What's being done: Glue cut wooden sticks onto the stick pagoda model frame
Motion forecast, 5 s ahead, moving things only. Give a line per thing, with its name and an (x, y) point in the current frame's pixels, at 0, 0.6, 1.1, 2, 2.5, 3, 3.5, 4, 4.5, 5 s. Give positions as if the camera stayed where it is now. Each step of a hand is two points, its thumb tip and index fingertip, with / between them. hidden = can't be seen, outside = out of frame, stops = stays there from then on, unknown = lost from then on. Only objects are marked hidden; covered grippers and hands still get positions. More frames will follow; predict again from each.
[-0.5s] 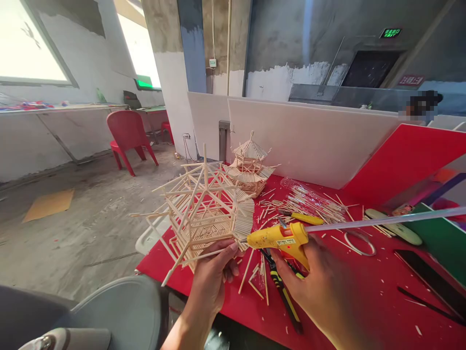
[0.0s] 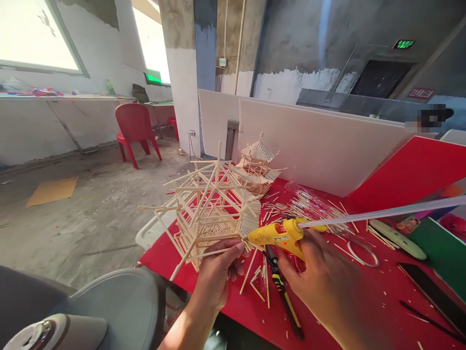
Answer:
yellow hot glue gun: (280, 234) (281, 233) (281, 233) (283, 242) (286, 249) (290, 254) (300, 256) (307, 256) (344, 278) (369, 292)
left hand: (245, 245)/(242, 246) (245, 245)/(245, 247) (245, 244)/(245, 247) (246, 246)/(244, 246) (244, 246)/(244, 247) (247, 247)/(244, 246) (248, 245)/(245, 245) (246, 244)/(243, 248) (245, 245)/(243, 246) (257, 282)/(256, 284)
right hand: (288, 245)/(292, 236) (292, 245)/(292, 238) (293, 244)/(292, 240) (296, 252)/(295, 243) (299, 256)/(299, 254) (302, 262)/(304, 257) (307, 265)/(312, 260) (314, 265)/(321, 264) unknown

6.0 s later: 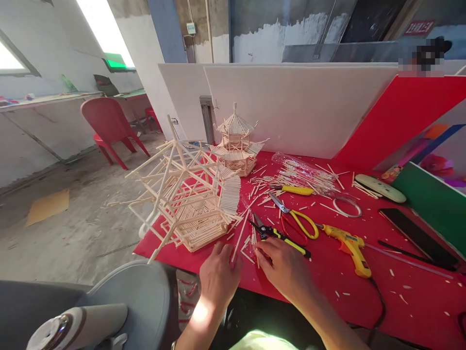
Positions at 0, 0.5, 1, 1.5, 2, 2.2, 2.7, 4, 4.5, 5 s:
long wooden stick: (240, 236) (253, 232) (270, 255) (252, 284) (255, 272) (248, 280) (241, 268) (230, 259) (231, 261) (240, 275)
left hand: (235, 253)/(235, 257) (246, 255)/(244, 262) (224, 237)/(256, 249) (222, 237)/(255, 249) (253, 269)/(254, 267) (238, 256)/(240, 261) (238, 255)/(235, 260) (222, 233)/(223, 246) (222, 233)/(223, 242) (225, 236)/(227, 240)
right hand: (261, 249)/(255, 247) (252, 244)/(249, 245) (264, 257)/(255, 257) (230, 289)/(224, 299) (251, 283)/(250, 300) (244, 301)/(245, 307) (258, 283)/(255, 294) (241, 290)/(244, 307) (241, 293)/(247, 306) (253, 280)/(255, 308)

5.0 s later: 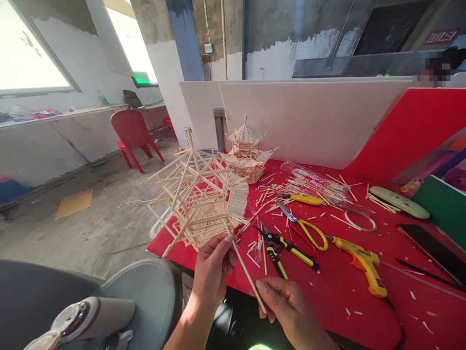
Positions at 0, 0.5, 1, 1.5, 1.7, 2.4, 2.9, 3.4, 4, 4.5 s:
long wooden stick: (246, 271) (260, 287) (325, 235) (243, 270) (240, 268) (238, 263) (248, 266) (253, 266) (253, 253) (259, 256)
yellow utility knife: (305, 199) (305, 199) (305, 199) (305, 199) (305, 199) (305, 199) (305, 199) (305, 199) (296, 196) (314, 220)
left hand: (233, 236)/(235, 241) (244, 248)/(241, 247) (279, 293)/(265, 313) (236, 244)/(236, 256) (233, 240)/(233, 253) (224, 232)/(224, 240) (253, 247)/(250, 241) (257, 248)/(256, 243) (259, 239)/(257, 238) (265, 241)/(265, 244)
right hand: (258, 281)/(260, 310) (283, 297)/(264, 316) (333, 291)/(310, 292) (252, 285)/(254, 306) (243, 268)/(237, 278) (235, 263)/(236, 276) (289, 245)/(284, 245) (301, 230)/(300, 223) (297, 199)/(299, 191) (316, 226)/(312, 216)

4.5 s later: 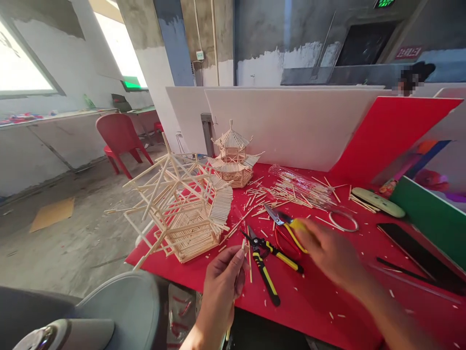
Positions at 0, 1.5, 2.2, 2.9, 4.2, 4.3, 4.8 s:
long wooden stick: (240, 264) (238, 282) (225, 306) (222, 286) (216, 285) (213, 289) (230, 303)
yellow utility knife: (297, 225) (278, 278) (286, 208) (285, 214) (285, 214) (285, 214) (288, 209)
left hand: (245, 249)/(247, 252) (250, 277)/(248, 289) (221, 266)/(221, 266) (209, 242)/(213, 248) (210, 244)/(210, 246) (209, 252)/(208, 253) (240, 264)/(239, 261)
right hand: (298, 230)/(295, 220) (280, 288)/(272, 259) (284, 210)/(288, 205) (217, 272)/(220, 293) (210, 277)/(213, 295) (208, 287)/(211, 308) (289, 214)/(292, 208)

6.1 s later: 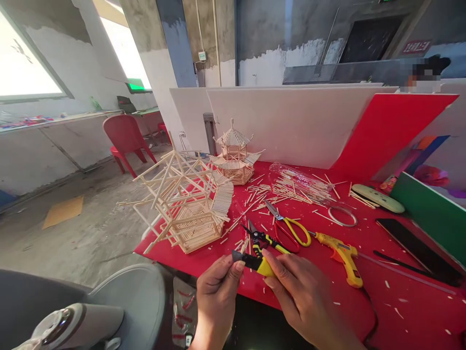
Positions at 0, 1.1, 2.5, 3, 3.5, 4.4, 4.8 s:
long wooden stick: (238, 262) (239, 250) (225, 254) (229, 253) (231, 257) (248, 237) (250, 236)
yellow utility knife: (264, 266) (259, 259) (243, 267) (247, 265) (260, 262) (259, 205) (259, 205)
scissors with red and yellow handles: (284, 221) (284, 221) (284, 221) (284, 221) (284, 221) (279, 219) (296, 248)
left hand: (241, 264)/(242, 273) (243, 254)/(242, 264) (226, 260)/(228, 275) (231, 260)/(235, 262) (234, 257)/(236, 251) (252, 235)/(252, 238) (253, 236)/(254, 237)
right hand: (270, 279)/(263, 251) (264, 270)/(256, 247) (252, 277)/(242, 253) (254, 275)/(245, 252) (266, 268)/(256, 252) (280, 225)/(283, 206) (287, 255)/(289, 229)

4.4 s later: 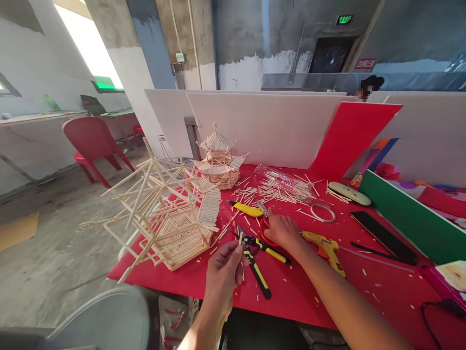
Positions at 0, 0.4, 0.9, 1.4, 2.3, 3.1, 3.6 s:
long wooden stick: (239, 246) (241, 245) (242, 254) (247, 257) (248, 263) (242, 255) (224, 280)
scissors with red and yellow handles: (268, 222) (287, 252) (276, 284) (278, 278) (280, 280) (284, 251) (261, 204)
left hand: (243, 244)/(243, 246) (244, 245)/(245, 245) (251, 261)/(256, 265) (255, 260)/(265, 274) (257, 265)/(267, 274) (249, 251)/(249, 252) (231, 251)/(233, 253)
right hand: (269, 228)/(270, 209) (278, 261)/(278, 232) (269, 290)/(259, 256) (279, 289)/(264, 257) (280, 289)/(262, 269) (271, 256)/(268, 249) (260, 207)/(262, 200)

